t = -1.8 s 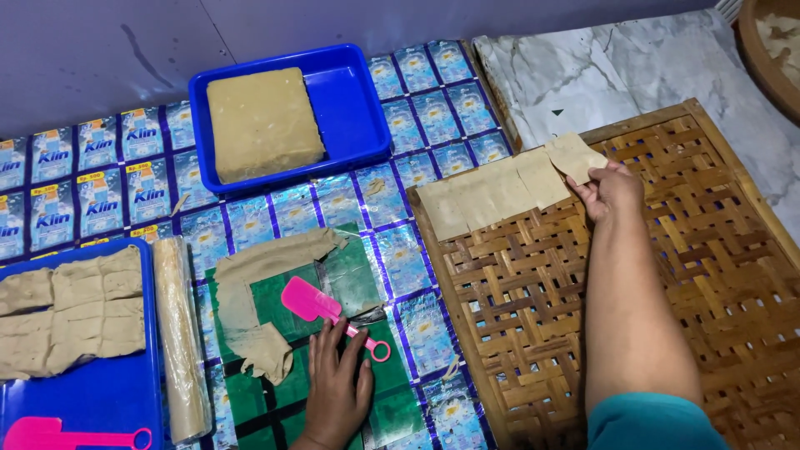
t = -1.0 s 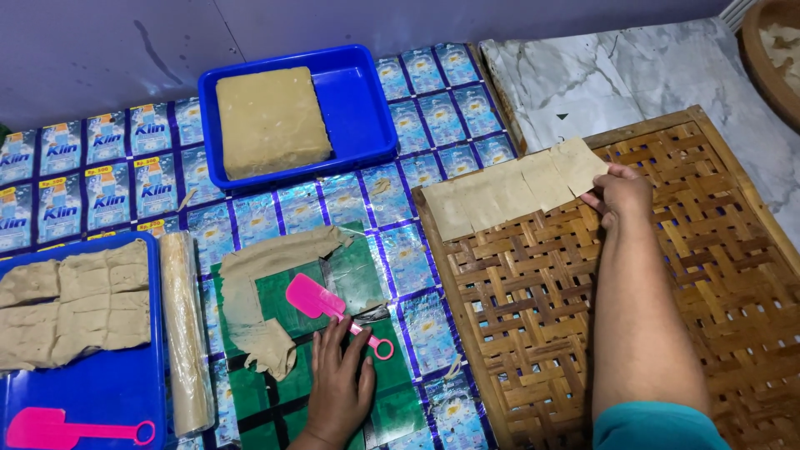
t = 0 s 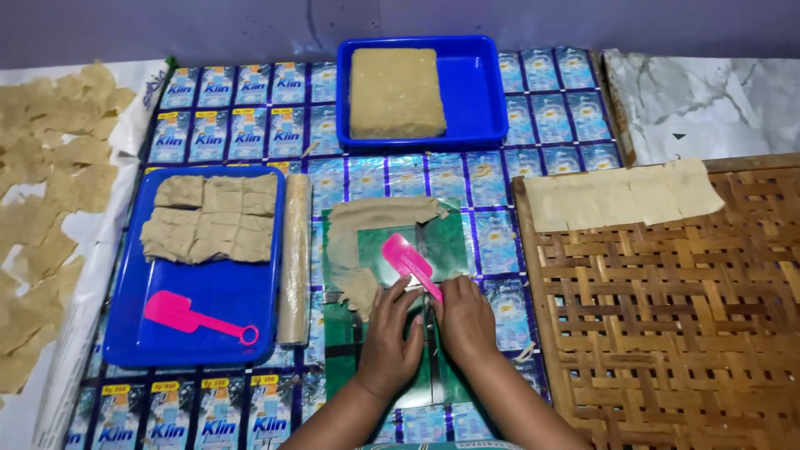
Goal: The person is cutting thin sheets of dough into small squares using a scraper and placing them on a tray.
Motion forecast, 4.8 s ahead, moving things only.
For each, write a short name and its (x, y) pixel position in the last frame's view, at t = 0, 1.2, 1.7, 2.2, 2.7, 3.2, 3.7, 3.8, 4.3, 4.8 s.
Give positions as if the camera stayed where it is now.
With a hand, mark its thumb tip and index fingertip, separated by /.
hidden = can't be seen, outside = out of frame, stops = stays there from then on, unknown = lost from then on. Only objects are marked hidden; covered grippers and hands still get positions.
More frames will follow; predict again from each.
pink plastic scraper: (414, 267) (430, 234) (391, 270) (425, 202) (457, 210) (461, 265) hidden hidden hidden hidden
plastic-wrapped rolling pin: (295, 257) (295, 257) (295, 257) (295, 257) (292, 215) (305, 248) (363, 237) (374, 218) (380, 210) (373, 227)
thin dough sheet: (356, 231) (356, 231) (361, 247) (370, 220) (344, 205) stops
left hand: (420, 321)/(421, 290) (355, 326)/(352, 298) (371, 300)/(367, 288) (371, 231)/(370, 227) (334, 229)/(331, 202) (311, 295)/(284, 247) (368, 259)/(369, 226) (368, 237)/(358, 209) (345, 198)/(343, 184) (344, 219)/(336, 189)
right hand: (436, 302)/(445, 292) (425, 267)/(430, 264) (410, 290)/(409, 278) (417, 239)/(425, 240) (460, 236)/(465, 233) (464, 298)/(472, 269) (415, 207)/(432, 221) (423, 192)/(440, 210) (420, 180)/(419, 161) (408, 203)/(413, 170)

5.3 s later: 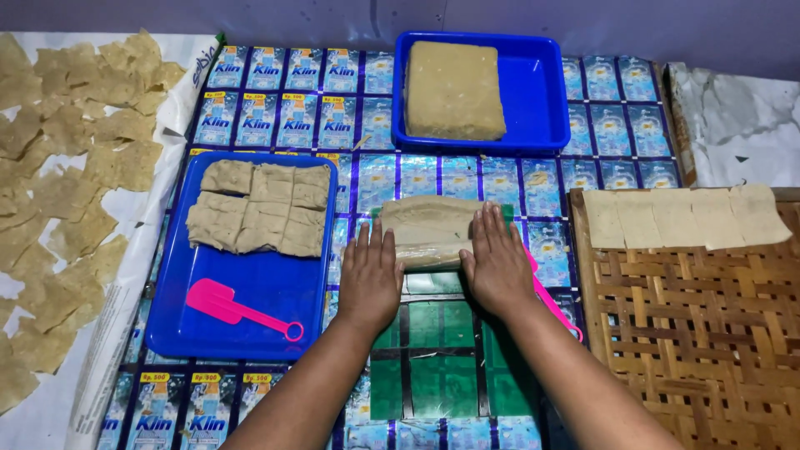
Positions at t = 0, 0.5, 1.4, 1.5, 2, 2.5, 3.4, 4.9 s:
plastic-wrapped rolling pin: (430, 256) (424, 210) (432, 205) (431, 204) (429, 204) (428, 240) (425, 213) (426, 268)
left hand: (401, 265)/(389, 231) (394, 196)/(388, 168) (387, 177)/(380, 146) (386, 177)/(380, 147) (387, 183)/(382, 149) (390, 238)/(381, 211) (388, 194)/(379, 169) (401, 280)/(385, 243)
right hand: (461, 251)/(477, 213) (458, 189)/(471, 157) (467, 241)/(458, 241) (468, 244)/(464, 243) (470, 178)/(487, 152) (465, 234)/(474, 208) (458, 185)/(464, 161) (460, 265)/(474, 230)

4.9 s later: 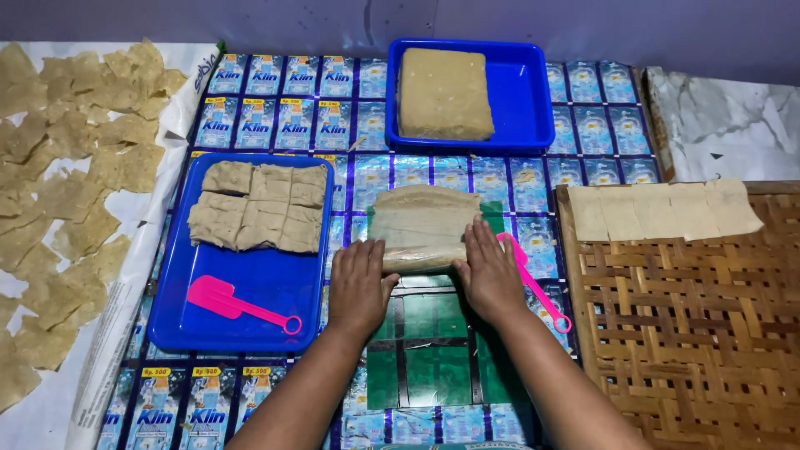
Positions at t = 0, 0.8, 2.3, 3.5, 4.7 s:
pink plastic scraper: (528, 278) (515, 269) (466, 250) (405, 294) (404, 222)
plastic-wrapped rolling pin: (424, 259) (361, 246) (356, 251) (352, 253) (355, 243)
left hand: (398, 277)/(382, 241) (371, 295)/(376, 274) (370, 307)/(371, 282) (368, 311)/(369, 284) (372, 308)/(366, 276)
right hand: (455, 261)/(468, 228) (515, 293)/(522, 289) (467, 260)/(471, 274) (409, 309)/(415, 322) (408, 236)/(414, 249)

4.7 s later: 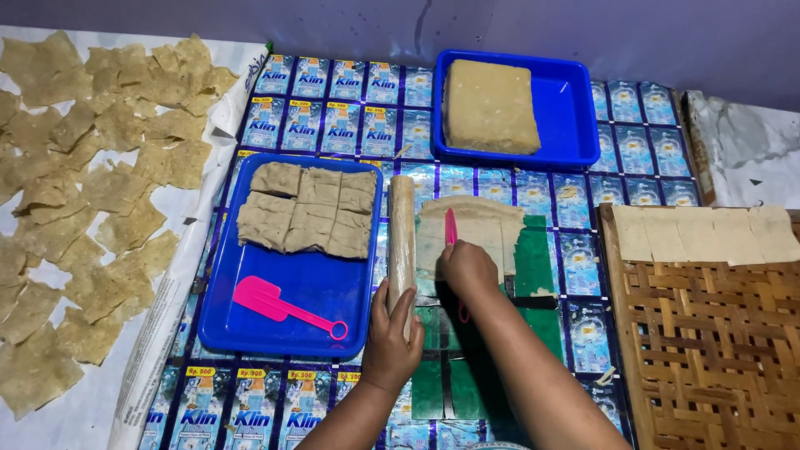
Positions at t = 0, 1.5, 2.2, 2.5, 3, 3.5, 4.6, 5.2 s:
pink plastic scraper: (451, 235) (503, 268) (495, 247) (530, 236) (523, 237) (502, 234) (535, 288) (544, 258)
right hand: (451, 248)/(453, 261) (518, 276)/(513, 273) (513, 259)/(506, 252) (545, 243)/(543, 242) (538, 244)/(537, 242) (512, 238)/(514, 239) (553, 306)/(539, 287) (547, 271)/(550, 273)

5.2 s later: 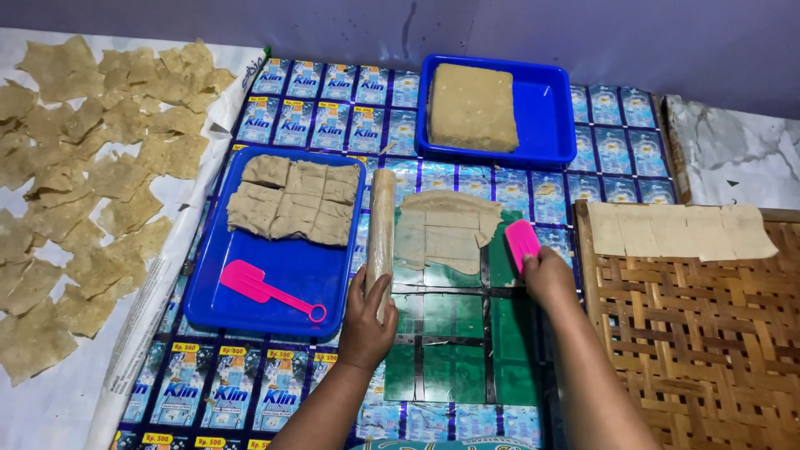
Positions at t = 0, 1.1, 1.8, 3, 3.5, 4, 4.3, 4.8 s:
pink plastic scraper: (525, 247) (489, 254) (515, 287) (513, 264) stops
small dough square: (451, 243) (451, 243) (451, 243) (452, 229) (448, 238) (557, 313) (681, 335) outside
small dough scrap: (461, 266) (465, 256) (467, 325) (463, 331) stops
left hand: (390, 301)/(392, 275) (468, 271)/(455, 249) (464, 330)/(459, 314) (455, 232)/(452, 225) (448, 234)/(435, 201) (542, 285)/(525, 274) (604, 356)/(592, 313) (601, 371)/(597, 325)
right hand: (527, 259)/(531, 262) (501, 271)/(499, 271) (524, 297)/(533, 296) (524, 285)/(528, 280) (497, 253)/(472, 251) (589, 317)/(581, 303) (722, 342)/(701, 325) outside

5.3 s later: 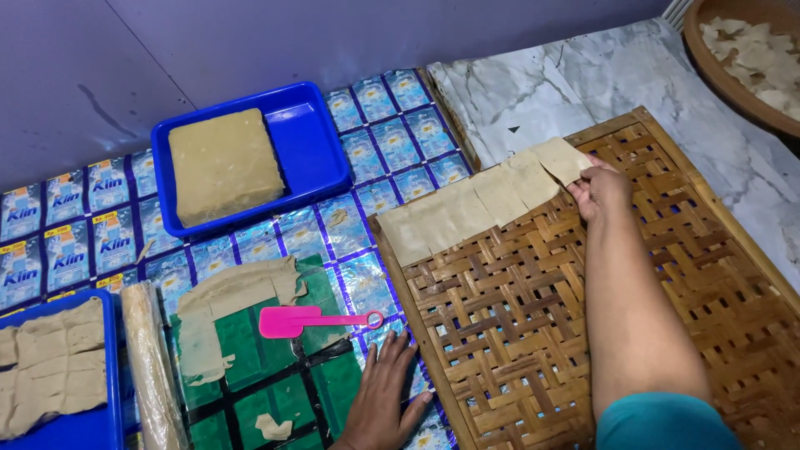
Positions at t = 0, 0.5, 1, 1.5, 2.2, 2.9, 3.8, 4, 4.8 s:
pink plastic scraper: (308, 321) (308, 321) (308, 321) (309, 322) (338, 306) (270, 285) (255, 370) (252, 341) (259, 310)
thin dough sheet: (230, 296) (230, 296) (230, 296) (230, 296) (230, 296) (220, 310) (201, 325) (208, 316) (223, 301)
left hand: (429, 393)/(414, 347) (429, 394)/(415, 348) (426, 394)/(412, 347) (323, 403)/(336, 382) (259, 423)/(236, 391) (258, 421)/(234, 389) (240, 425)/(209, 395) (236, 426)/(208, 395) (234, 431)/(212, 396)
right hand: (587, 174)/(587, 159) (592, 185)/(587, 166) (597, 195)/(601, 182) (351, 336)/(349, 318) (353, 336)/(357, 324) (289, 330)/(289, 298) (298, 367)/(282, 354) (289, 356)/(282, 338) (290, 331)/(296, 323)

